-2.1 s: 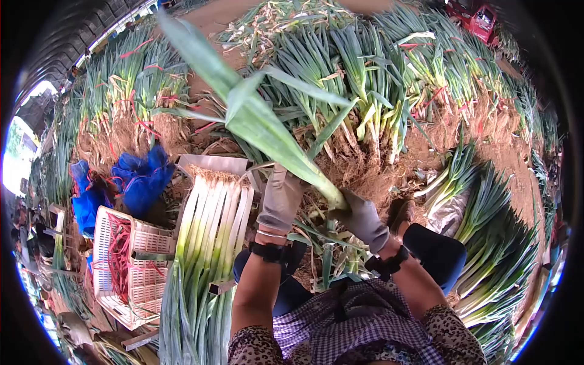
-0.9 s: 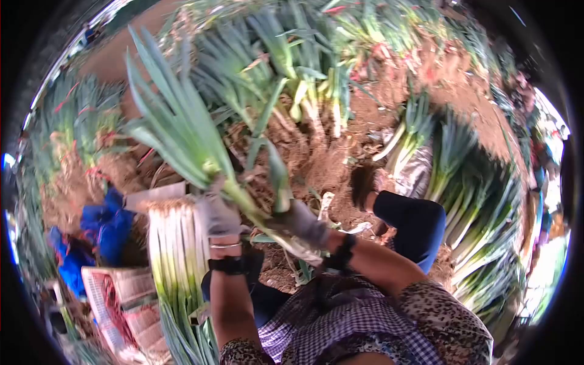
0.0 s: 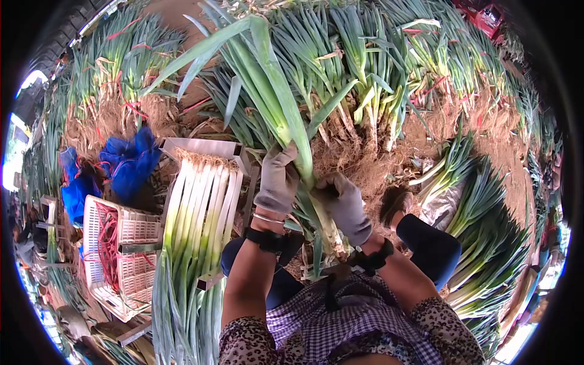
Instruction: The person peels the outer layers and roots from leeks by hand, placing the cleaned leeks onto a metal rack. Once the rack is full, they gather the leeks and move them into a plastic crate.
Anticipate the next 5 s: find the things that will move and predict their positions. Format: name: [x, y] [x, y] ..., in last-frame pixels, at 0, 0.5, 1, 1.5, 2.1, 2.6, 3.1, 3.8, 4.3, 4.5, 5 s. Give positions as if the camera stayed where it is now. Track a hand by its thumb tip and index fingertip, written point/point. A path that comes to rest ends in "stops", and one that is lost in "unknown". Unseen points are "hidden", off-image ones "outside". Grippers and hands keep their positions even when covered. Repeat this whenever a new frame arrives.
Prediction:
large leek: [290, 148] [273, 150] [277, 149] [295, 144] [277, 152] [276, 137] [245, 133] [278, 133] [284, 130] [266, 130] [275, 136]
left hand: [289, 141]/[294, 133] [274, 140]/[267, 132] [273, 140]/[262, 126] [301, 150]/[290, 130] [286, 142]/[265, 131] [303, 147]/[300, 149] [269, 135]/[266, 139] [292, 130]/[297, 138] [298, 131]/[303, 137] [284, 129]/[286, 134] [293, 135]/[295, 140]
right hand: [313, 189]/[321, 174] [332, 220]/[333, 218] [295, 186]/[301, 153] [305, 179]/[310, 169] [337, 227]/[339, 215] [314, 207]/[326, 206] [389, 248]/[390, 241] [327, 188]/[323, 170] [318, 178]/[314, 162] [344, 231]/[338, 210] [334, 216]/[324, 188]

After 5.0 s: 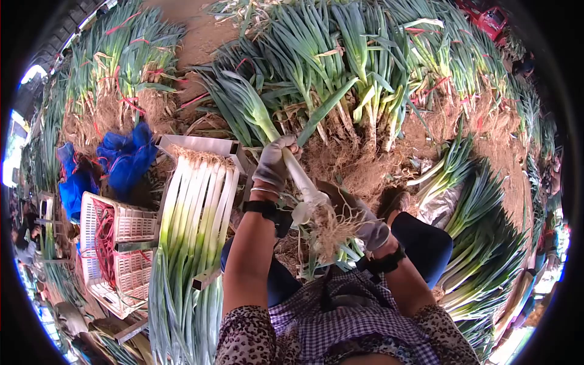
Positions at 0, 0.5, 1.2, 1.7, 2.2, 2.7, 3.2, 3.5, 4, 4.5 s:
large leek: [272, 135] [282, 152] [285, 155] [283, 158] [277, 151] [295, 162] [276, 141] [365, 187] [457, 146] [128, 291]
left hand: [290, 134]/[292, 140] [310, 159]/[310, 163] [306, 162]/[304, 165] [304, 167]/[304, 172] [296, 151]/[295, 157] [317, 176]/[317, 179] [297, 138]/[302, 146] [414, 223]/[410, 201] [448, 166]/[453, 122] [135, 312]/[122, 297]
right hand: [330, 219]/[320, 190] [337, 215]/[330, 206] [344, 216]/[348, 195] [338, 215]/[344, 205] [354, 241]/[357, 220] [340, 230]/[340, 217] [374, 214]/[365, 208] [380, 194]/[381, 187] [534, 195]/[523, 143] [375, 218]/[371, 210]

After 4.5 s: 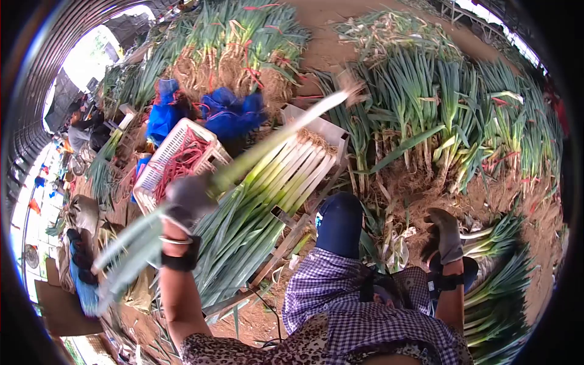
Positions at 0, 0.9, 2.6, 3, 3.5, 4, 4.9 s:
bunch of peeled leeks: [493, 245] [493, 245] hidden [520, 252] [424, 124] [266, 172] [248, 186]
left hand: [215, 197]/[212, 181] [285, 217]/[283, 202] unknown
right hand: [433, 213]/[430, 210] [501, 223]/[498, 218] unknown

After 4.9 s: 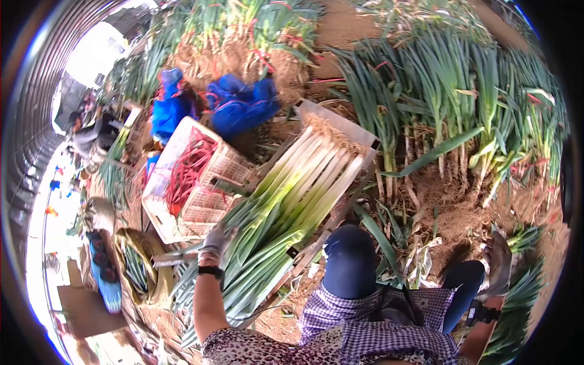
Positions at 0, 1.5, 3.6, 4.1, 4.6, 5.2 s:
pair of thin peeled leeks: [509, 245] [509, 245] [509, 245] hidden hidden [541, 240]
left hand: [241, 227]/[227, 220] [272, 241]/[259, 216] unknown
right hand: [498, 242]/[495, 233] [449, 245]/[446, 236] unknown

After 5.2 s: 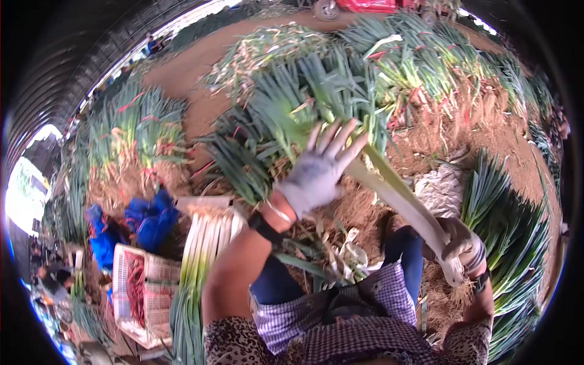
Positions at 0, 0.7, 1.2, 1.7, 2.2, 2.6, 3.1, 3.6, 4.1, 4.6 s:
pair of thin peeled leeks: [370, 164] [192, 282] [203, 267] hidden hidden hidden hidden hidden hidden hidden
slender leek: hidden hidden [265, 201] [265, 201] [265, 201] [278, 178] [278, 190] [260, 206] [238, 201] [243, 205]
left hand: [344, 187]/[364, 141] [208, 275]/[196, 264] [220, 269]/[213, 255] [226, 208]/[231, 203] [232, 200]/[240, 199] [235, 202]/[241, 198] [256, 191]/[269, 189] [248, 201]/[250, 196] [224, 197]/[227, 195] [233, 198]/[241, 200]
right hand: [439, 258]/[424, 232] [299, 250]/[298, 252] [303, 264]/[299, 261] [292, 229]/[289, 226] [277, 226]/[277, 225] [302, 198]/[301, 197] [333, 230]/[335, 220] [263, 218]/[265, 209] [333, 256]/[337, 248] [319, 242]/[326, 237]

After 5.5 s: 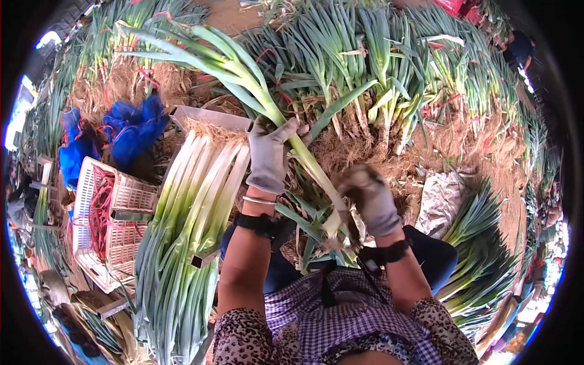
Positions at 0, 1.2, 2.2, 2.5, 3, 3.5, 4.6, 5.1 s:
slender leek: [283, 126] [291, 133] [280, 128] [272, 128] [258, 118] [266, 118] [312, 138] [314, 130]
left hand: [293, 122]/[290, 114] [298, 133]/[295, 125] [277, 118]/[283, 114] [271, 115]/[275, 117] [262, 111]/[265, 116] [261, 112]/[270, 103] [327, 139]/[321, 132] [327, 133]/[321, 127]
right hand: [351, 175]/[350, 174] [316, 173]/[322, 161] [332, 206]/[333, 201] [342, 221]/[341, 209] [399, 266]/[394, 269] [350, 217]/[348, 217] [335, 210]/[343, 203] [326, 221]/[328, 218]

